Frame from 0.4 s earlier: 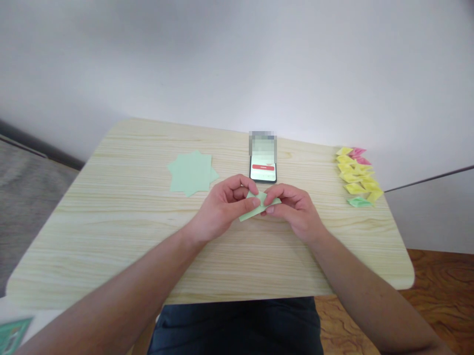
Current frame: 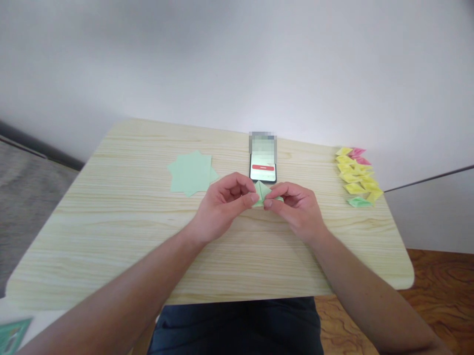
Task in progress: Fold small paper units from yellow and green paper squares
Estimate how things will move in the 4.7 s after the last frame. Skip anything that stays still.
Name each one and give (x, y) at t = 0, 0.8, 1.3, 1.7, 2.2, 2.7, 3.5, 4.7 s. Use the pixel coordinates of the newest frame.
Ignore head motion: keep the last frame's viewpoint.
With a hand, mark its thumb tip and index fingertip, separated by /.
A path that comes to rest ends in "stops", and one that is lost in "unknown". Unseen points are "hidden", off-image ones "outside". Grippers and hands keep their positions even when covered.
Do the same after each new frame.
left hand: (263, 200)/(255, 195) (261, 195)/(253, 195) (264, 200)/(259, 200) (262, 200)/(256, 192) (261, 197)/(255, 195) (254, 193)/(255, 192) (255, 198)/(255, 196) (258, 199)/(258, 196)
right hand: (266, 205)/(268, 200) (274, 192)/(275, 193) (265, 202)/(269, 199) (267, 202)/(272, 192) (269, 203)/(273, 196) (273, 197)/(271, 193) (275, 196)/(269, 195) (267, 199)/(270, 197)

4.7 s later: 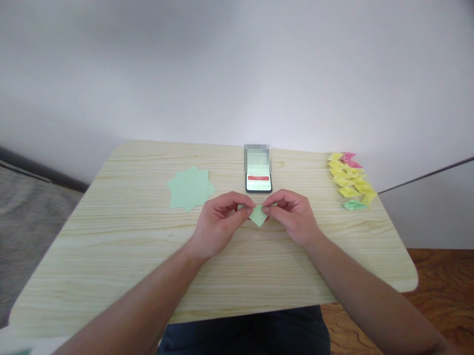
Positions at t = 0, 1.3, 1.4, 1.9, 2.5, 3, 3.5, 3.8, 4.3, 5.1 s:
folded green origami paper: (258, 214) (262, 210) (262, 210) (261, 209) (259, 211) (259, 207) (261, 212) (258, 210) (257, 205) (254, 204)
left hand: (254, 210)/(254, 207) (253, 217)/(256, 216) (254, 217)/(256, 214) (254, 210)/(253, 209) (252, 209)/(252, 209) (252, 206)/(250, 207) (255, 208)/(254, 217) (252, 205)/(251, 213) (250, 205)/(248, 203) (246, 202)/(245, 202)
right hand: (263, 209)/(265, 207) (268, 205)/(269, 201) (268, 204)/(270, 202) (266, 208)/(264, 197) (266, 206)/(264, 206) (269, 201)/(266, 204) (265, 207)/(265, 207) (266, 205)/(263, 205) (267, 202)/(262, 204) (269, 199)/(262, 201)

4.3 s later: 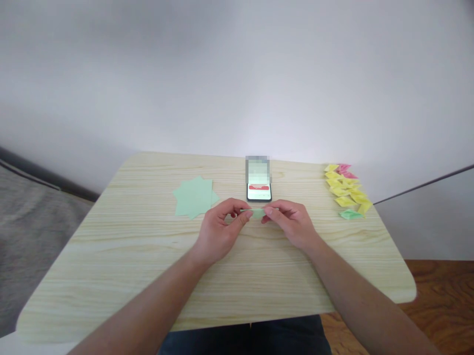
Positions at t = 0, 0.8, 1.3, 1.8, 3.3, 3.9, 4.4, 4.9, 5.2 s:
left hand: (251, 214)/(249, 211) (247, 211)/(246, 211) (249, 212)/(247, 218) (259, 216)/(253, 222) (255, 214)/(252, 215) (256, 216)/(252, 217) (255, 213)/(254, 212) (256, 212)/(258, 214) (259, 213)/(257, 209)

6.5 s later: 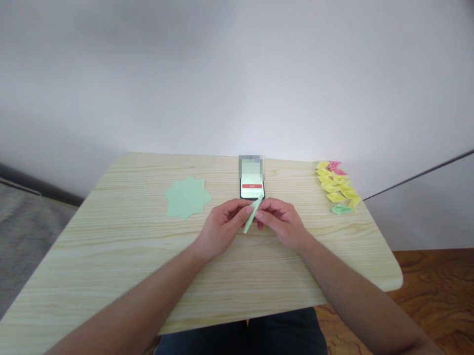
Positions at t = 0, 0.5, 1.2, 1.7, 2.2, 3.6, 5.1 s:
folded green origami paper: (253, 211) (256, 211) (262, 217) (262, 219) (257, 220) (252, 213) (256, 209)
left hand: (253, 210)/(258, 208) (253, 209)/(257, 207) (253, 220)/(254, 210) (253, 220)/(255, 213) (249, 215)/(248, 214) (250, 211)/(250, 201) (257, 223)/(258, 217)
right hand: (257, 215)/(255, 217) (259, 211)/(261, 215) (255, 217)/(257, 215) (254, 218)/(253, 209) (255, 216)/(253, 207) (256, 215)/(256, 219) (257, 217)/(255, 221)

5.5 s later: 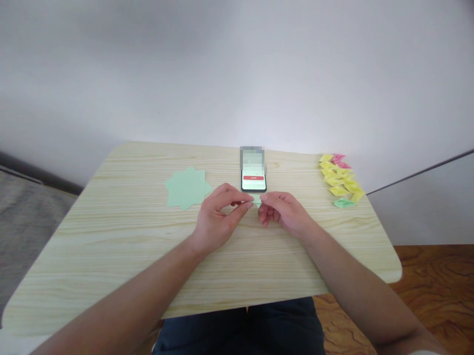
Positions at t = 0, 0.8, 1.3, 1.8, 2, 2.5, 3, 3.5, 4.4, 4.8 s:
folded green origami paper: (256, 200) (259, 215) (257, 216) (255, 210) (254, 210) (255, 205) (255, 202) (256, 202) (254, 206) (254, 208)
left hand: (252, 205)/(254, 200) (256, 207)/(256, 204) (254, 208)/(255, 206) (252, 208)/(253, 201) (254, 209)/(254, 203) (249, 203)/(247, 206) (250, 205)/(248, 204) (250, 205)/(249, 203) (250, 206)/(246, 210) (252, 204)/(247, 210)
right hand: (260, 198)/(261, 210) (260, 205)/(260, 208) (258, 205)/(260, 211) (259, 208)/(260, 206) (258, 208)/(258, 199) (263, 201)/(261, 201) (263, 199)/(259, 199) (263, 199)/(258, 198) (260, 205)/(256, 205) (260, 203)/(258, 208)

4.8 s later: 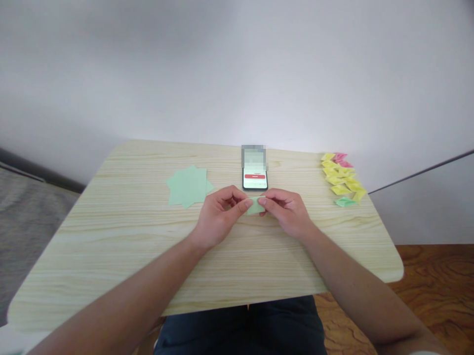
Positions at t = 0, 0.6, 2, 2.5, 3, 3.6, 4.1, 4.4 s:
folded green origami paper: (255, 206) (257, 199) (255, 201) (262, 232) stops
left hand: (253, 203)/(248, 209) (255, 204)/(247, 215) (250, 201)/(250, 203) (251, 239)/(259, 236) (257, 245)/(259, 241) (257, 241)/(259, 239) (255, 235)/(255, 237) (255, 233)/(252, 235)
right hand: (261, 201)/(259, 206) (263, 195)/(261, 202) (258, 206)/(257, 205) (273, 235)/(263, 233) (276, 242)/(267, 238) (272, 240)/(268, 238) (271, 237)/(270, 235) (270, 232)/(273, 234)

